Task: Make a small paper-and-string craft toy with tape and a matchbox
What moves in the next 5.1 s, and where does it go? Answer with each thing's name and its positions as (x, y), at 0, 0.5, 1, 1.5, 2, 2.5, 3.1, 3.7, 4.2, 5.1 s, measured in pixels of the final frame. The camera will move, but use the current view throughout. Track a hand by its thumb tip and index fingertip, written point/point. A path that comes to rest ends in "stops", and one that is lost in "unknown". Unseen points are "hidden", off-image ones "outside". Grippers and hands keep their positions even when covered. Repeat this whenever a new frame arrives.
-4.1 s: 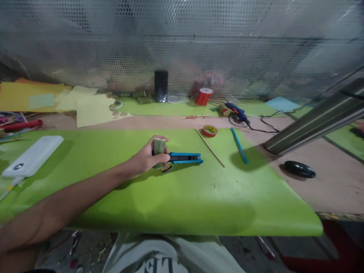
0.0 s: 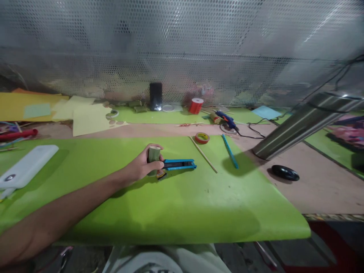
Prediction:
green bamboo tube: (154, 158) (154, 158) (154, 157) (155, 155) (156, 158) (156, 158) (155, 157) (153, 156) (145, 150) (159, 168)
blue and black utility knife: (179, 165) (179, 164) (178, 164) (173, 164) (173, 165) (173, 163) (173, 160) (173, 158) (185, 150) (161, 129)
left hand: (165, 165)/(162, 152) (165, 165)/(162, 151) (164, 164)/(162, 150) (169, 168)/(163, 147) (170, 170)/(163, 156) (170, 167)/(161, 158) (170, 163)/(160, 160) (169, 160)/(160, 160) (157, 150)/(152, 151) (168, 176)/(162, 166)

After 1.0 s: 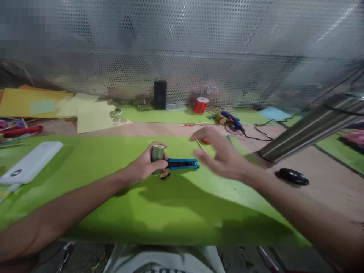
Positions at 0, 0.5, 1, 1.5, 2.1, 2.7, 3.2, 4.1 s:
green bamboo tube: (158, 156) (158, 154) (160, 158) (159, 158) (158, 157) (157, 155) (149, 149) (162, 167)
blue and black utility knife: (182, 164) (177, 164) (177, 165) (176, 163) (176, 160) (177, 158) (189, 150) (164, 128)
left hand: (168, 164)/(166, 150) (173, 168)/(166, 147) (174, 170)/(166, 155) (174, 168)/(165, 157) (174, 163)/(163, 159) (173, 160)/(163, 160) (161, 150)/(156, 150) (171, 176)/(165, 165)

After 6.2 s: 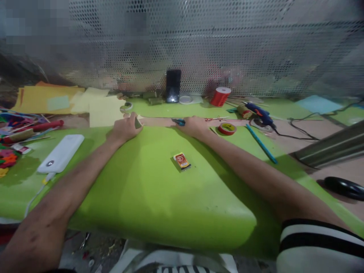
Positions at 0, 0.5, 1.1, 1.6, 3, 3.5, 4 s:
green bamboo tube: (137, 123) (138, 124) (159, 137) stops
blue and black utility knife: (180, 122) (180, 123) (202, 118) (222, 113) hidden (226, 116) hidden
left hand: (142, 125)/(134, 117) (142, 126)/(134, 117) (164, 140)/(159, 132) stops

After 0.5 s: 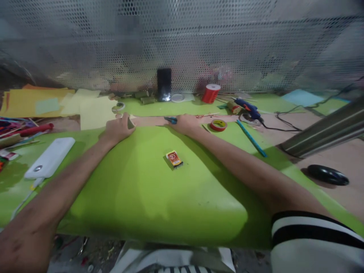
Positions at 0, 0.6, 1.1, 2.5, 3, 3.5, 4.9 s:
green bamboo tube: (130, 124) (152, 136) stops
blue and black utility knife: (172, 121) (194, 114) (212, 109) hidden (216, 112) hidden (236, 100)
left hand: (134, 125)/(126, 117) (156, 138)/(151, 131) stops

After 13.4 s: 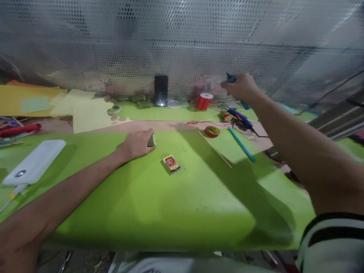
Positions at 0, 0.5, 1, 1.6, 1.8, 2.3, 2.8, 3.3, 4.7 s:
green bamboo tube: (151, 141) (151, 144) (165, 157) (161, 161) (161, 162) (161, 160) (154, 157) (160, 162) (159, 159)
blue and black utility knife: (233, 81) (188, 162) (183, 166) (176, 167) (175, 166) (176, 163) (189, 160) (189, 160) (189, 156)
left hand: (155, 144)/(151, 136) (164, 134)/(160, 138) (182, 171)/(174, 154) (181, 172)/(169, 162) (182, 171)/(168, 163) (180, 165)/(168, 164) (168, 154)/(161, 154) (171, 168)/(166, 162) (171, 167)/(166, 160)
right hand: (221, 85)/(227, 93) (180, 170)/(178, 159) (179, 173)/(178, 164) (176, 173)/(176, 166) (175, 172)/(176, 166) (173, 167)/(176, 162) (184, 163)/(185, 161) (185, 165)/(183, 154) (185, 161)/(186, 157)

